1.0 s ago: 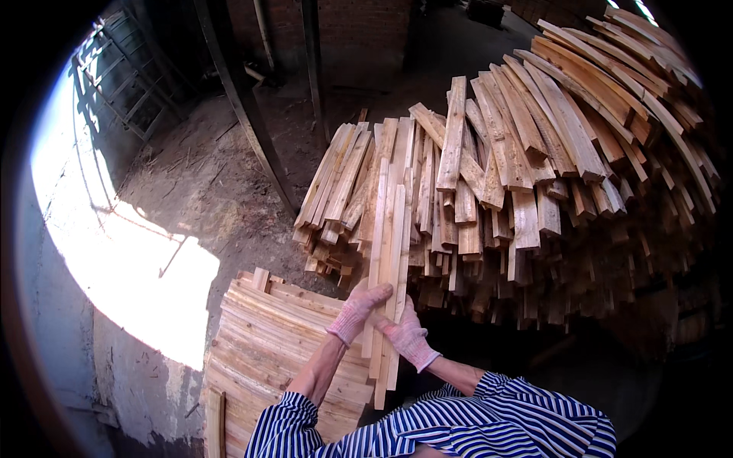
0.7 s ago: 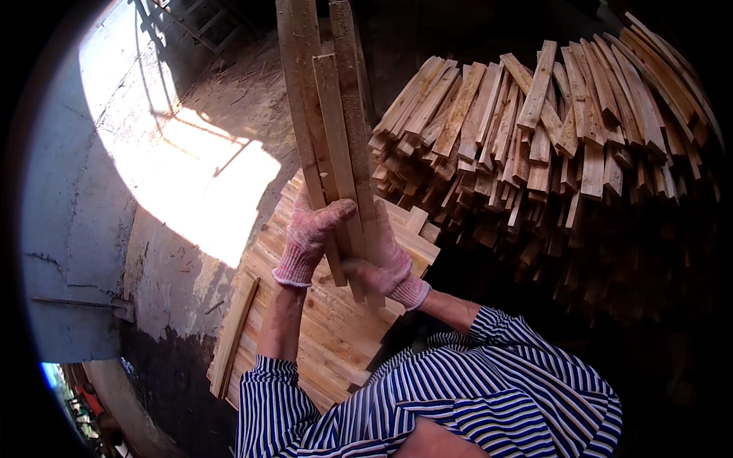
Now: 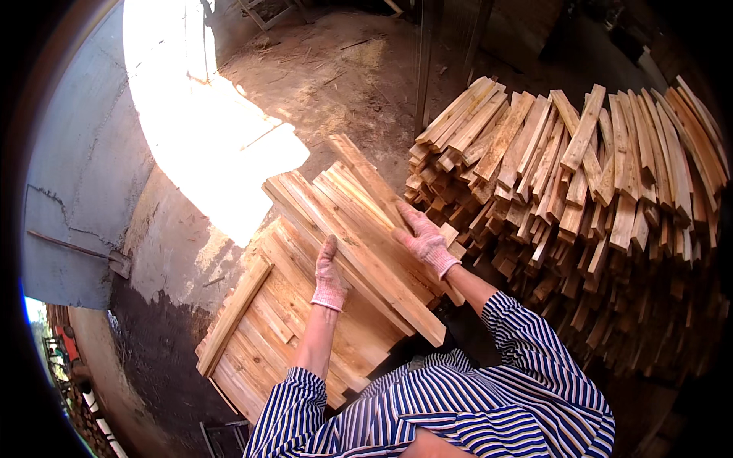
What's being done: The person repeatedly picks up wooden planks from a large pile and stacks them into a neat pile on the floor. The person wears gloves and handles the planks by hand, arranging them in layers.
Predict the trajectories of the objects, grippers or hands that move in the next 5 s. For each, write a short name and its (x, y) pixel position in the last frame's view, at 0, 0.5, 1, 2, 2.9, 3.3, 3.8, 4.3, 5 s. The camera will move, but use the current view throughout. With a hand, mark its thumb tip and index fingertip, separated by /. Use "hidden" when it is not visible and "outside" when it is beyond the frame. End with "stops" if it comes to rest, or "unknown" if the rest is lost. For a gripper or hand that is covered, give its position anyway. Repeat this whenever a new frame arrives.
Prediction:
bundle of wooden planks: (357, 250) (374, 248) (368, 244) (396, 221) (395, 210) stops
pair of narrow wooden slats: (392, 212) (395, 216) (393, 200) (484, 290) (509, 231) (513, 190) (423, 201) (354, 233) (305, 265)
wide speckled wooden plank: (504, 136) (504, 136) (504, 136) (504, 136) (502, 131) (496, 168) (390, 184) (333, 232) (295, 253)
pale flat wooden plank: (583, 127) (583, 127) (583, 127) (583, 127) (583, 127) (583, 127) (583, 127) (591, 140) (333, 241)
left hand: (327, 240)/(338, 233) (346, 232)/(360, 228) (349, 232)/(361, 228) (391, 189)/(386, 179) (488, 175)/(472, 157) (480, 204)/(477, 191) (404, 202)/(399, 189) (331, 235)/(351, 217) (272, 250)/(289, 232)
right hand: (393, 232)/(398, 204) (379, 231)/(374, 216) (390, 213)/(386, 191) (454, 327)/(454, 316) (486, 266)/(483, 255) (502, 197)/(497, 193) (405, 254)/(406, 220) (568, 157)/(581, 146) (403, 339)/(399, 297)

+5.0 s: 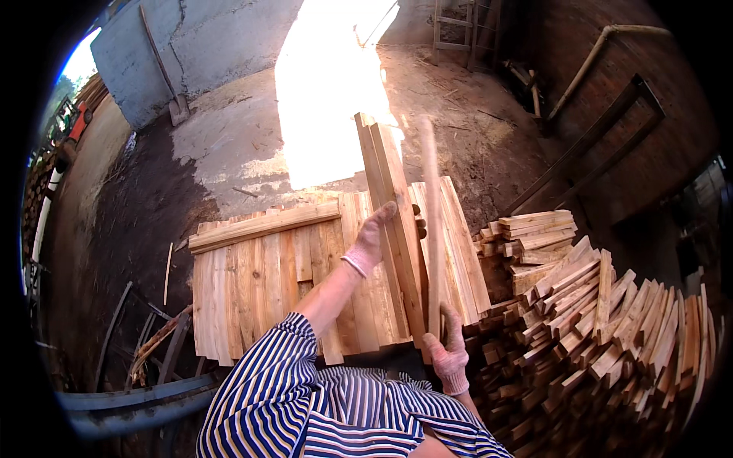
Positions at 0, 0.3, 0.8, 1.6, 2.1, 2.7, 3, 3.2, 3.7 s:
pair of narrow wooden slats: (403, 235) (357, 202) (357, 198) (382, 226) (386, 215) (420, 220) stops
wide speckled wooden plank: (381, 223) (334, 183) (312, 207) (267, 231) (274, 223) hidden hidden hidden hidden
pale flat wooden plank: (433, 235) (376, 201) (325, 234) (287, 330) (287, 330) hidden hidden hidden hidden
left hand: (382, 206)/(398, 205) (340, 218)/(351, 209) (317, 251)/(325, 222) (255, 292)/(246, 260) (231, 246)/(235, 224) (345, 271)/(354, 241) (407, 310)/(410, 264) (415, 316)/(414, 264) (404, 308)/(399, 257)
right hand: (425, 339)/(446, 306) (365, 298)/(391, 251) (347, 264)/(361, 228) (402, 232)/(387, 215) (395, 217)/(385, 205) (484, 344)/(517, 323) (579, 327)/(608, 313) (632, 321)/(647, 321) (629, 310)/(636, 315)

